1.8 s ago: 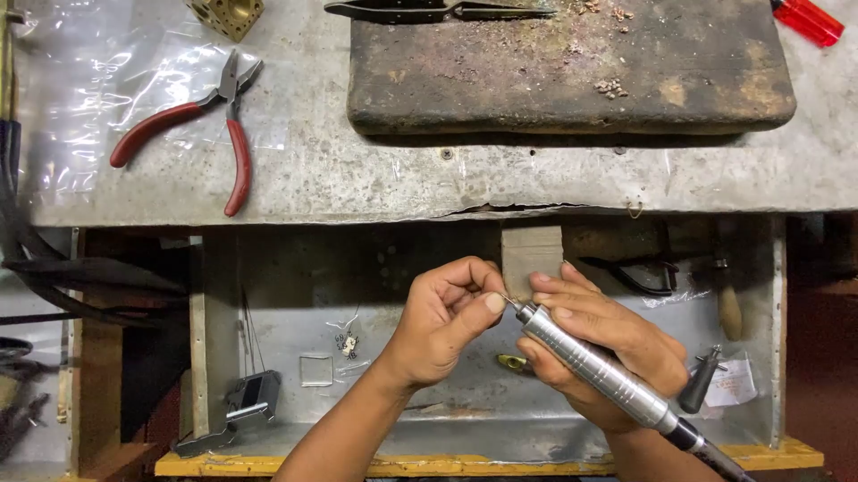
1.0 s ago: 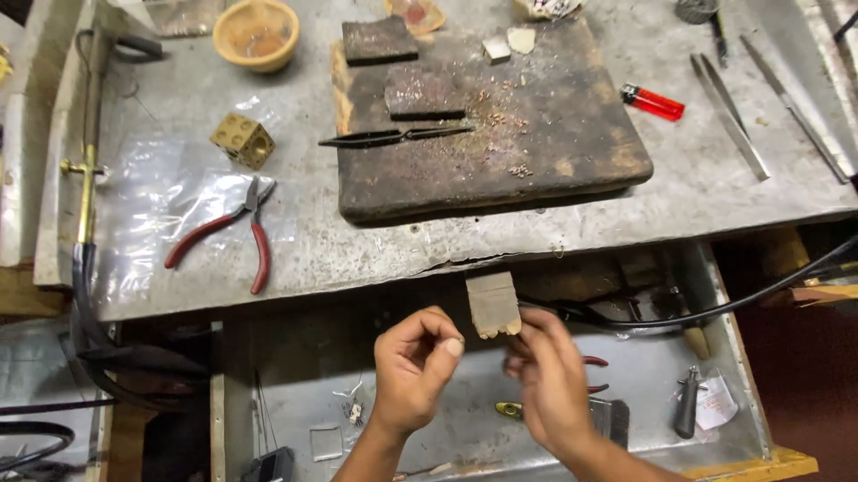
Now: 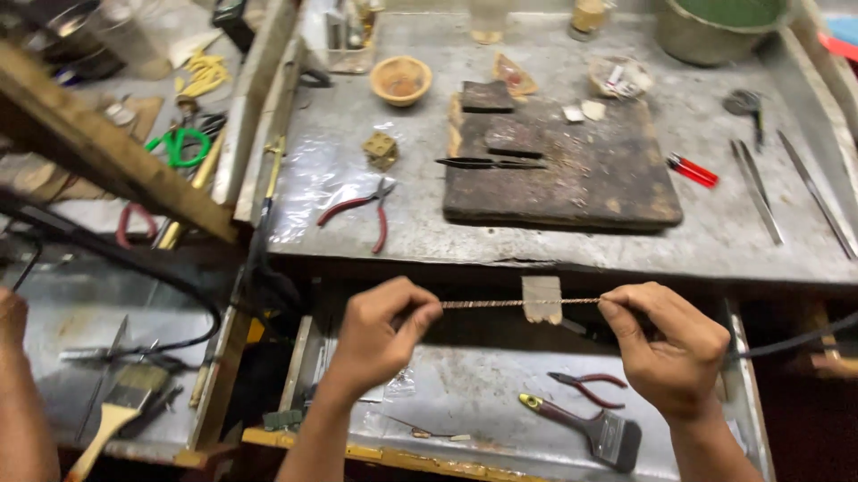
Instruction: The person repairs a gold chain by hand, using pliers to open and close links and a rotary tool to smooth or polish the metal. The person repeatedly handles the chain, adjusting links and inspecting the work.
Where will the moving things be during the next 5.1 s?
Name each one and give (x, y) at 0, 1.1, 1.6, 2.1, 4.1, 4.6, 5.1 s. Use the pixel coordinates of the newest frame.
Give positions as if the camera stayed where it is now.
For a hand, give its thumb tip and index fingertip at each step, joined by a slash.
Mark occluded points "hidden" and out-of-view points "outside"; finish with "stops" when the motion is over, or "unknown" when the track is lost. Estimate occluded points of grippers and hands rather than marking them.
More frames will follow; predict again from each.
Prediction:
thin gold chain: (517, 303) (480, 244) stops
left hand: (436, 308)/(436, 315) outside unknown
right hand: (607, 297)/(607, 306) (584, 234)/(580, 228) (582, 245)/(575, 240) (578, 240)/(571, 233) (592, 241)/(589, 234) (601, 149)/(601, 142) (628, 148)/(621, 161)

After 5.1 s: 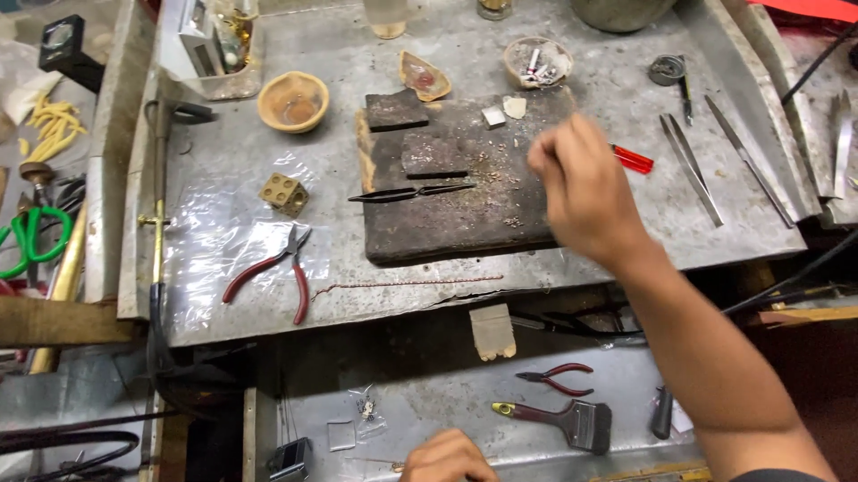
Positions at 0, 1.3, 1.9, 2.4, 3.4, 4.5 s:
small red-handled needle-nose pliers: (554, 378) (551, 379) (502, 447) (499, 438) (504, 438) (520, 455)
left hand: outside (474, 424)/(474, 427) (475, 444)/(475, 436) (476, 436)/(475, 435) (477, 441)/(479, 430) (490, 446)/(496, 455)
right hand: (547, 155)/(542, 170) (574, 384)/(544, 374) (502, 468)/(482, 440) (492, 445)/(477, 427) (499, 437)/(487, 425) (511, 438)/(510, 462)

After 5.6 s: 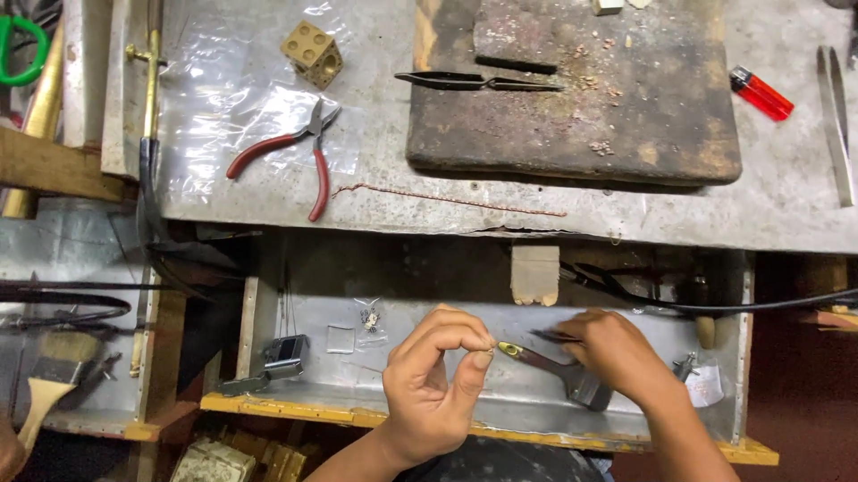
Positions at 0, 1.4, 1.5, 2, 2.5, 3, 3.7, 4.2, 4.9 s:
thin gold chain: (449, 201) (460, 271) (461, 268) (516, 374) (502, 348) (520, 364) (518, 372) (510, 343) (472, 343)
small red-handled needle-nose pliers: (560, 336) hidden hidden hidden hidden hidden hidden hidden (599, 337)
left hand: (483, 350)/(486, 350) (472, 351)/(474, 347) (477, 348)/(479, 347) (500, 362)/(500, 356) (507, 366)/(506, 359) (511, 374)/(511, 364) (511, 395)/(509, 372) (498, 348)/(501, 346) (464, 342)/(463, 347)
right hand: (565, 352)/(556, 330) (532, 354)/(524, 339) (537, 365)/(532, 351) (519, 368)/(533, 358) (518, 368)/(542, 363) (523, 372)/(559, 371) (526, 378)/(559, 379) (521, 347)/(531, 339) (582, 322)/(573, 315)

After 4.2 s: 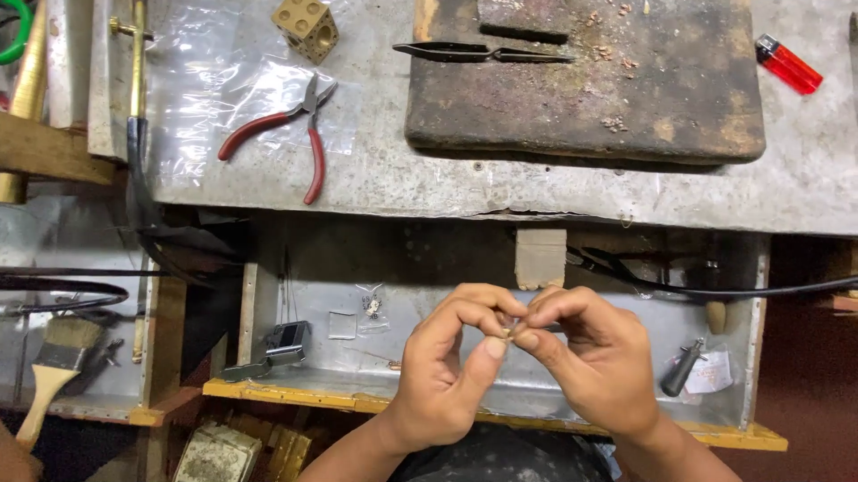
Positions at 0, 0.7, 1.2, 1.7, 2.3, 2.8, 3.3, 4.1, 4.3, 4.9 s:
thin gold chain: (511, 335) (471, 333) (479, 335) (486, 339) (502, 349) (513, 351) (520, 360) (521, 358) (537, 366) (523, 370)
black pliers: hidden hidden hidden (630, 280) (562, 368) (578, 367) (580, 376) (590, 368) (599, 350) (578, 364)
left hand: (498, 340)/(502, 338) (464, 332)/(463, 338) (472, 331)/(475, 339) (474, 339)/(482, 345) (491, 337)/(491, 319) (504, 360)/(514, 339) (515, 363)/(518, 363) (527, 369)/(519, 360) (531, 375)/(538, 369) (517, 368)/(524, 371)
right hand: (523, 338)/(534, 329) (587, 309)/(578, 303) (645, 274)/(613, 247) (645, 276)/(636, 261) (502, 372)/(510, 342) (531, 355)/(528, 348) (532, 351)/(530, 359) (530, 363)/(529, 361) (532, 364)/(552, 355) (529, 366)/(529, 369)

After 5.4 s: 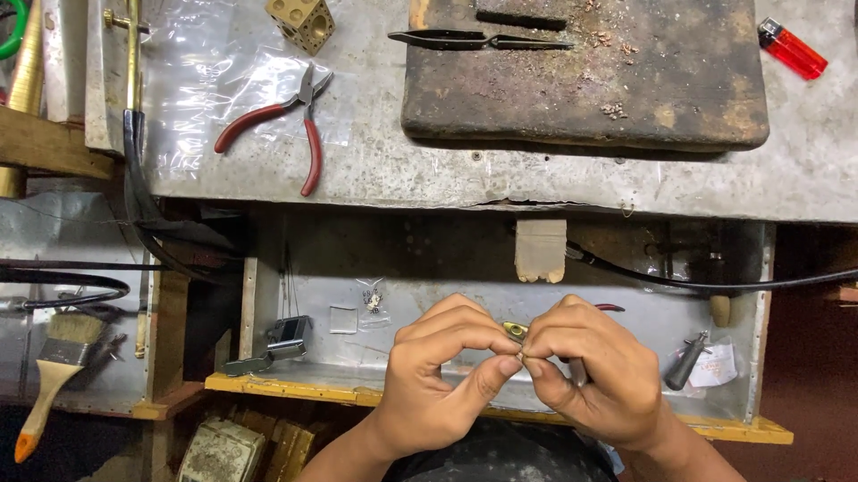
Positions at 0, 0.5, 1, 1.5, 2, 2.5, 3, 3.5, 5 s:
thin gold chain: (520, 356) (522, 354) (505, 311) (535, 347) (542, 341) (529, 314) (540, 331) (544, 336) (535, 352)
black pliers: (576, 368) (580, 366) (543, 382) (544, 381) (547, 375) stops
left hand: (519, 358)/(515, 354) (512, 359)/(513, 356) (500, 362)/(505, 356) (517, 386)/(522, 375) (526, 376)/(529, 368) (527, 379)/(528, 371) (527, 383)/(531, 374) (526, 387)/(533, 375) (520, 372)/(528, 366)
right hand: (529, 363)/(532, 354) (532, 363)/(532, 348) (525, 386)/(517, 346) (525, 366)/(516, 366) (530, 358)/(529, 367) (534, 357)/(531, 368) (537, 356)/(525, 360) (537, 362)/(527, 361) (552, 355)/(526, 359)

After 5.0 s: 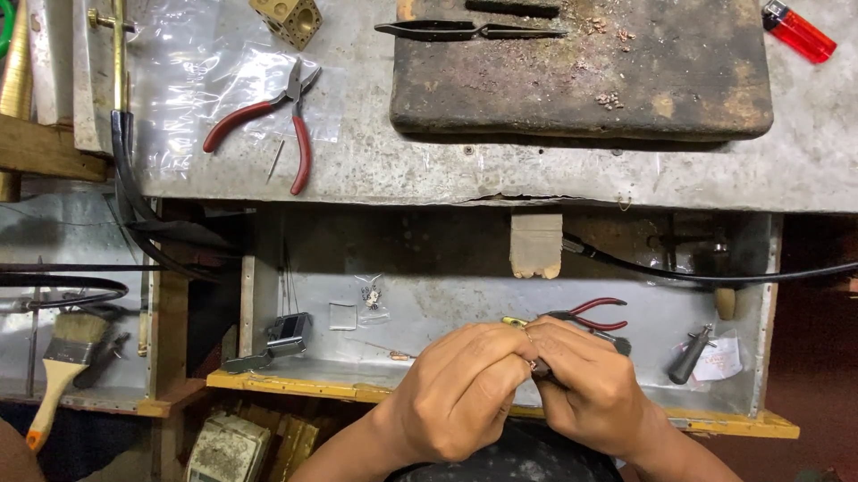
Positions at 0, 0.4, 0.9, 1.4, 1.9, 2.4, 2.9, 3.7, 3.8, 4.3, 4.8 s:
thin gold chain: (531, 351) (523, 332) (529, 338) (533, 346) (527, 353) (516, 364) (514, 370) (513, 364) (513, 364) (515, 367) (490, 331)
black pliers: (542, 371) (541, 371) (541, 373) (542, 372) (537, 364) (551, 363) (544, 357) (543, 354) (543, 354) (544, 355) (551, 349)
left hand: (512, 373)/(522, 367) (514, 389)/(519, 371) (519, 389)/(520, 371) (516, 385)/(521, 372) (510, 364)/(516, 354) (502, 362)/(514, 361) (500, 366)/(512, 365) (502, 363)/(510, 362) (502, 362)/(510, 360) (501, 367)/(512, 356) (406, 250)/(388, 243)
right hand: (550, 353)/(523, 357) (534, 349)/(519, 364) (548, 356)/(526, 371) (551, 353)/(527, 365) (533, 356)/(514, 336) (585, 326)/(543, 311) (579, 318)/(537, 303) (574, 318)/(531, 304) (574, 314)/(530, 303) (567, 316)/(533, 307) (587, 310)/(545, 306)

